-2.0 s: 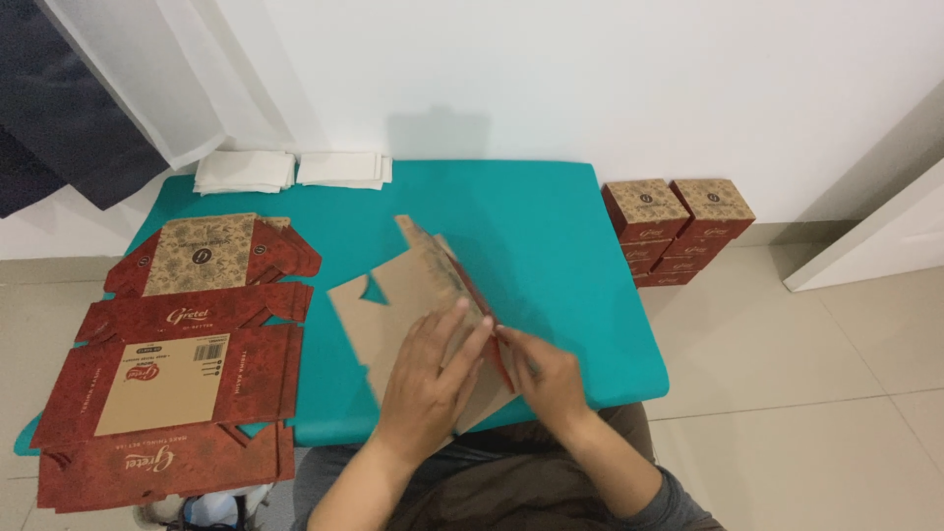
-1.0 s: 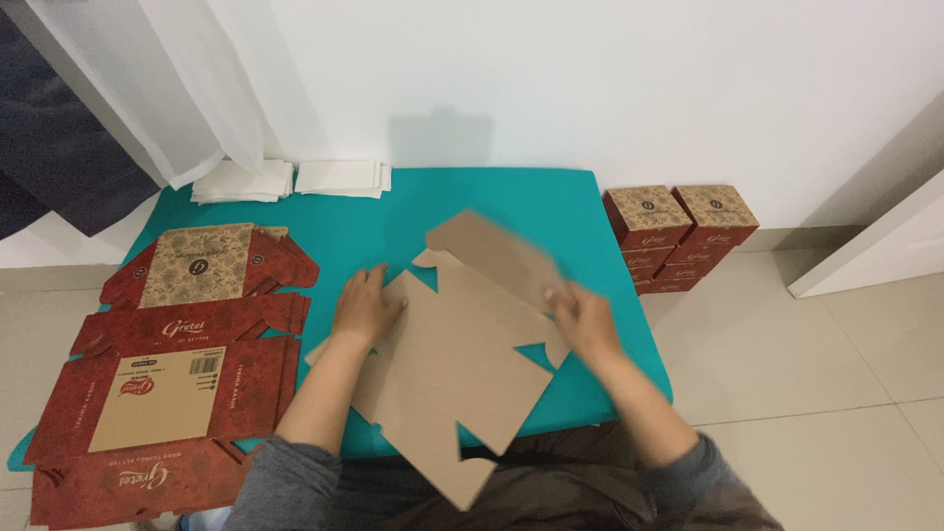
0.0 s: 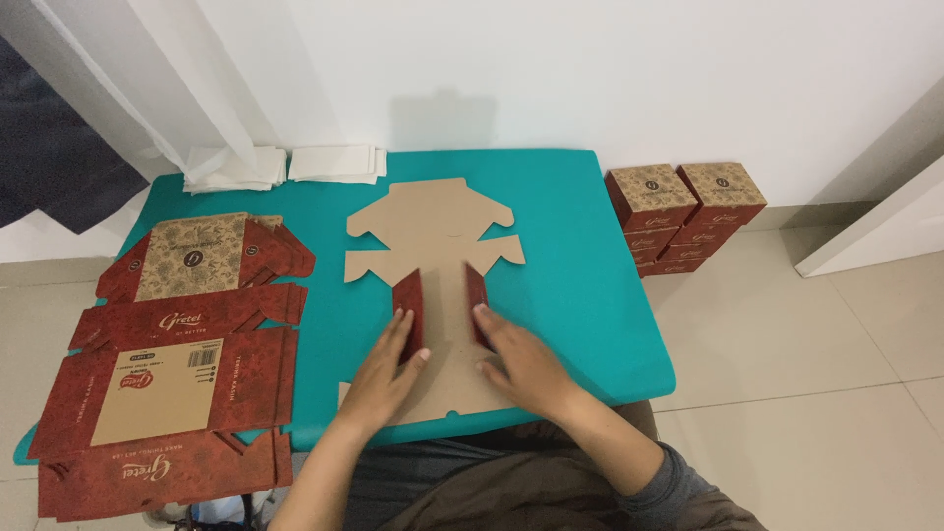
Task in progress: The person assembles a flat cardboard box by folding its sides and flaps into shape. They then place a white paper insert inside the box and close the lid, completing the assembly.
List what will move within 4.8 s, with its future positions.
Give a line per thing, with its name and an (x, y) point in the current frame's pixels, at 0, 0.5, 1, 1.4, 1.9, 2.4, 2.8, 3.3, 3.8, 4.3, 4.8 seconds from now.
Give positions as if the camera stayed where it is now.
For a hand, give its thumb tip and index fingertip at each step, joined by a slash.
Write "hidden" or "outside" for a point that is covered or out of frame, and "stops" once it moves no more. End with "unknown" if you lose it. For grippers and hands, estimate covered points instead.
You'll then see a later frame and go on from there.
red and tan cardboard box: (440, 302) (435, 302) (435, 295) (431, 306) (416, 307) (416, 318) (416, 318) (415, 314) (417, 314) (433, 306) (466, 286)
left hand: (427, 344)/(410, 314) (414, 379)/(389, 327) (380, 420)/(381, 397) (352, 393)/(373, 383) (377, 388)/(383, 361) (489, 366)/(455, 313) (469, 369)/(454, 310) (472, 368)/(462, 324) (486, 376)/(480, 325) (359, 382)/(360, 347) (468, 349)/(459, 287)
right hand: (480, 363)/(474, 309) (486, 394)/(485, 333) (533, 385)/(523, 373) (537, 372)/(527, 365) (508, 360)/(497, 349) (502, 379)/(492, 373) (497, 376)/(486, 370) (492, 366)/(468, 351) (496, 365)/(477, 334) (535, 347)/(529, 334) (483, 408)/(480, 384)

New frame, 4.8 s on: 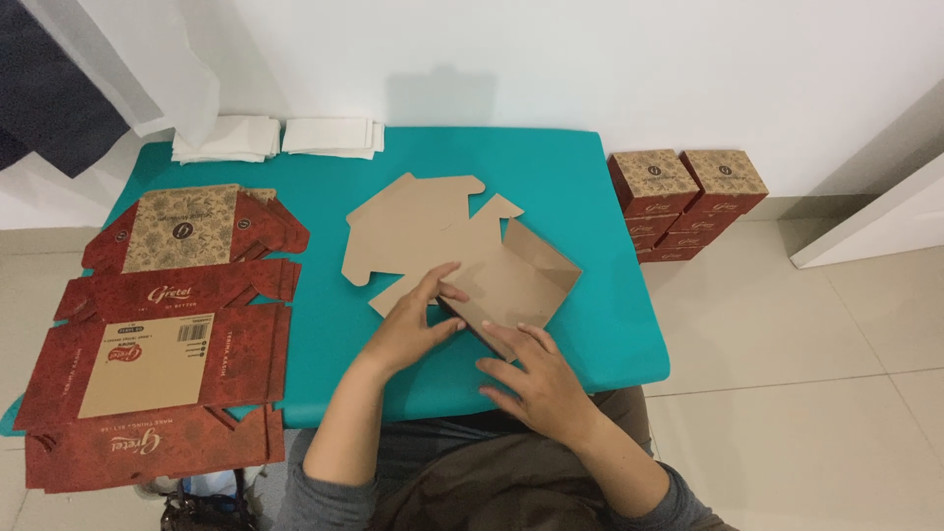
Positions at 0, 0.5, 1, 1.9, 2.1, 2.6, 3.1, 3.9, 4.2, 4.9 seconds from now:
red and tan cardboard box: (465, 265) (468, 266) (464, 261) (439, 281) (447, 275) (446, 269) (430, 263) stops
left hand: (465, 329)/(458, 266) (477, 326)/(476, 281) (479, 330)/(480, 283) (463, 394)/(453, 376) (398, 368)/(393, 362) (435, 350)/(435, 345) (378, 330)/(387, 332) (389, 334)/(405, 334) (389, 331)/(403, 334) (400, 330)/(405, 322)
right hand: (479, 388)/(476, 364) (518, 341)/(521, 341) (495, 337)/(486, 314) (524, 270)/(495, 267) (514, 296)/(513, 295) (517, 320)/(510, 279) (518, 323)/(492, 309) (471, 298)/(477, 296) (431, 304)/(440, 304) (428, 314)/(436, 318)

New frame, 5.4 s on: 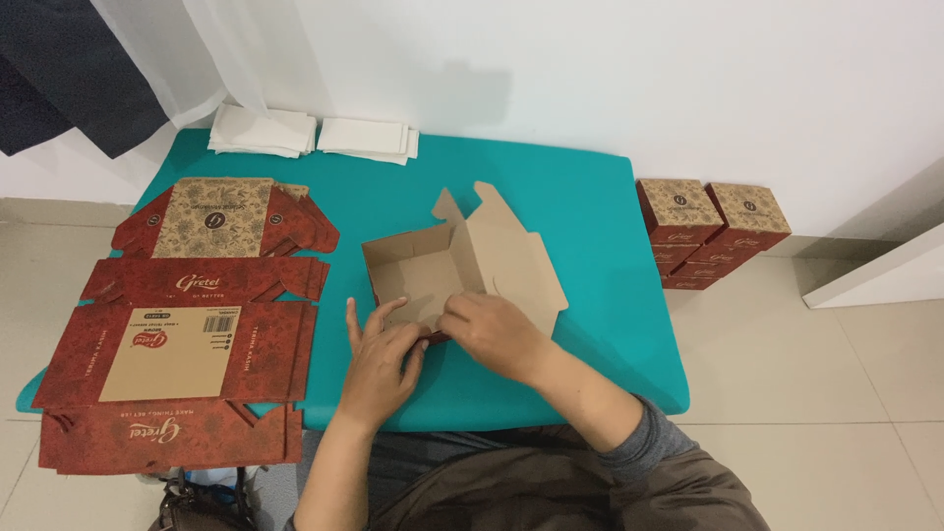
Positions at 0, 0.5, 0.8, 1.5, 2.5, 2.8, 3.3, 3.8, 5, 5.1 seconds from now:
red and tan cardboard box: (460, 271) (460, 270) (464, 267) (504, 283) (496, 288) (495, 286) (495, 295) (474, 288) (490, 278) (481, 281)
left hand: (424, 340)/(431, 338) (422, 336)/(430, 332) (438, 339)/(441, 327) (436, 354)/(471, 335) (487, 343)/(504, 330) (494, 349)/(516, 315) (450, 332)/(470, 335) (508, 360)/(501, 324) (504, 369)/(510, 362) (527, 372)/(525, 344)
right hand: (447, 321)/(448, 327) (458, 332)/(449, 325) (445, 346)/(438, 322) (539, 347)/(534, 330) (528, 343)/(519, 334) (528, 338)/(518, 333) (587, 325)/(576, 300) (533, 362)/(518, 350) (567, 311)/(554, 352) (551, 323)/(540, 357)

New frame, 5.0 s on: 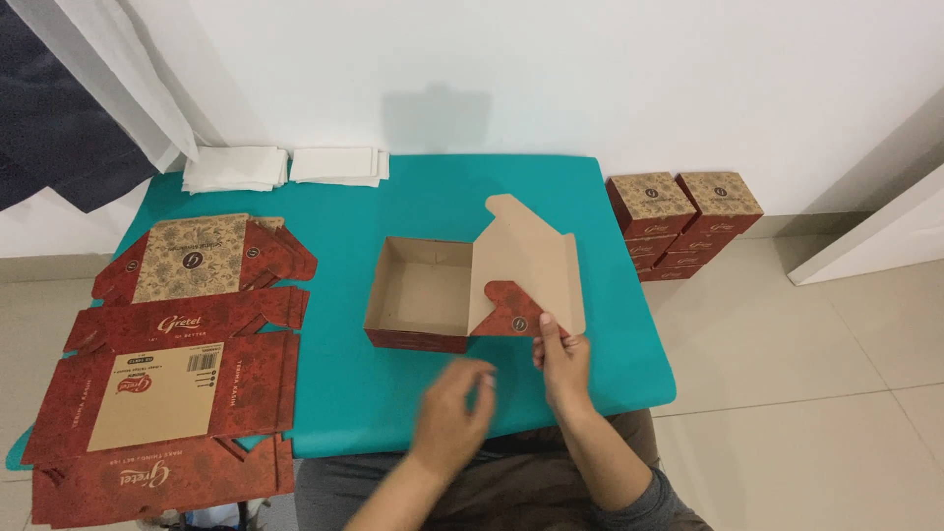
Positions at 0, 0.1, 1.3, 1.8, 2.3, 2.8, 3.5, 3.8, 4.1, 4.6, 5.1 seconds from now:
red and tan cardboard box: (469, 291) (460, 294) (460, 300) (470, 299) (462, 298) (480, 299) (491, 309) (495, 302) (480, 293) (459, 324) (484, 328)
left hand: (489, 380)/(494, 372) (512, 380)/(509, 352) (479, 373)/(483, 398) (441, 354)/(441, 382) (477, 365)/(475, 396) (478, 367)/(471, 396) (470, 392)/(459, 411) (422, 330)/(419, 345) (400, 263)/(400, 238) (403, 213)/(402, 223) (418, 219)/(423, 222)
right hand: (547, 315)/(539, 357) (533, 329)/(526, 364) (481, 387)/(489, 415) (539, 343)/(536, 374) (510, 363)/(521, 349) (497, 366)/(518, 368) (549, 338)/(560, 314) (547, 355)/(540, 351) (466, 404)/(454, 363) (529, 371)/(522, 325) (521, 324)/(537, 269)

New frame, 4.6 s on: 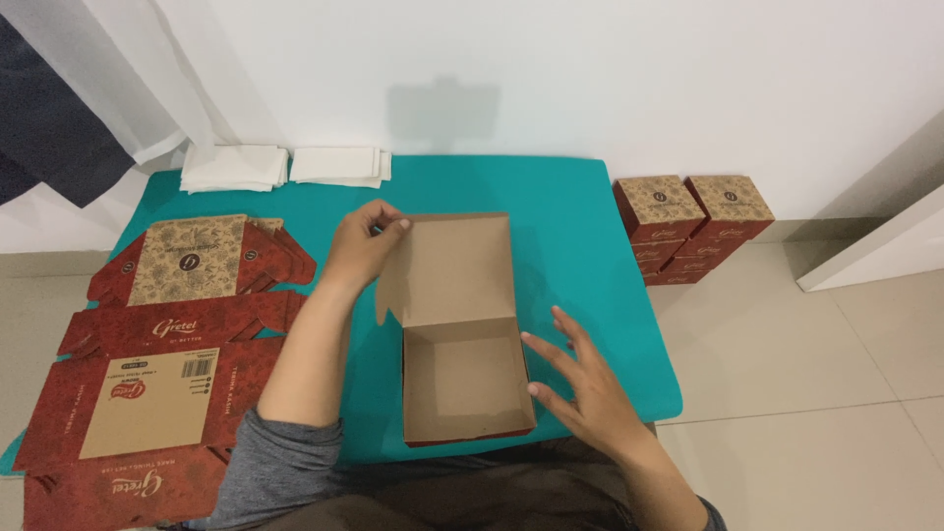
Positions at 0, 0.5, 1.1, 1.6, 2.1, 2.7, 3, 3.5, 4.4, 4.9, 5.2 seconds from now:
red and tan cardboard box: (460, 332) (486, 337) (499, 340) (499, 340) (499, 340) (499, 340) (499, 340) (499, 340) (493, 351) (488, 342) (489, 319)
white paper insert: (336, 164) (336, 164) (336, 164) (336, 161) (338, 115) (514, 331) (502, 348) (486, 381) (496, 396) stops
left hand: (404, 220)/(403, 231) (419, 227)/(424, 230) (352, 180)/(351, 178) (362, 171)/(362, 178) (309, 117)/(316, 126) (437, 326)/(438, 335) (432, 363)/(445, 353) (448, 376)/(441, 374) (422, 366)/(414, 334) (399, 278)/(396, 276) (414, 296)/(400, 253)
right hand: (531, 386)/(524, 338) (523, 337)/(540, 280) (563, 315)/(565, 265) (573, 317)/(573, 275) (587, 310)/(589, 273) (542, 359)/(570, 298) (529, 362)/(535, 333) (498, 387)/(515, 390) (535, 441)/(532, 388) (556, 300)/(561, 277) (540, 313)/(567, 255)

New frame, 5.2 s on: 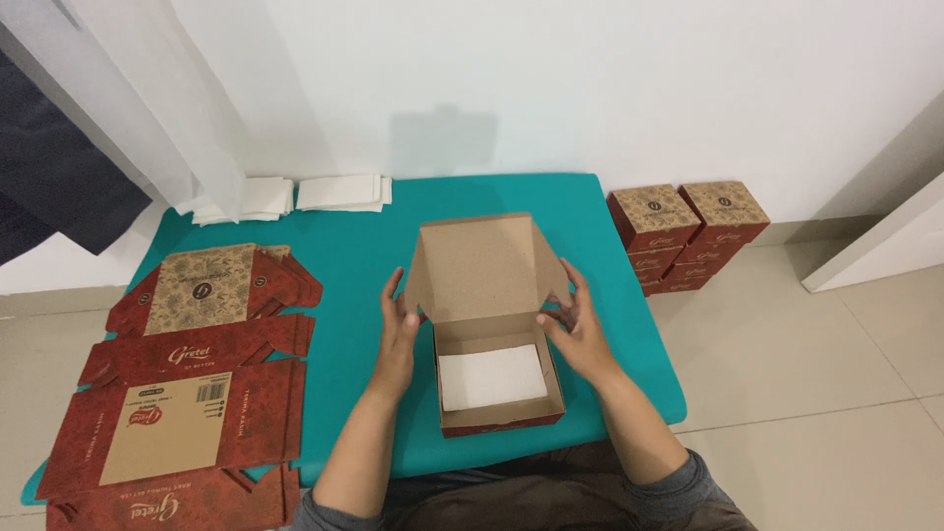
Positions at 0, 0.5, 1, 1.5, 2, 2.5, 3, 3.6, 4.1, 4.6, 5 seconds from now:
red and tan cardboard box: (490, 327) (498, 358) (498, 374) (494, 374) (489, 376) (489, 374) (493, 374) (520, 368) (535, 368) (540, 360) (544, 355)
left hand: (415, 308)/(402, 268) (424, 347)/(428, 300) (440, 375)/(434, 331) (432, 386)/(431, 341) (425, 380)/(428, 336) (428, 391)/(427, 345) (430, 396)/(427, 350) (443, 400)/(437, 351) (474, 393)/(467, 352) (481, 397)/(473, 354) (484, 398)/(472, 355)
right hand: (539, 319)/(563, 262) (564, 329)/(556, 296) (551, 367)/(559, 324) (548, 382)/(553, 328) (549, 382)/(559, 324) (546, 385)/(545, 326) (552, 390)/(546, 334) (600, 372)/(601, 344) (504, 435)/(508, 404) (506, 408)/(517, 409) (518, 405)/(527, 409)

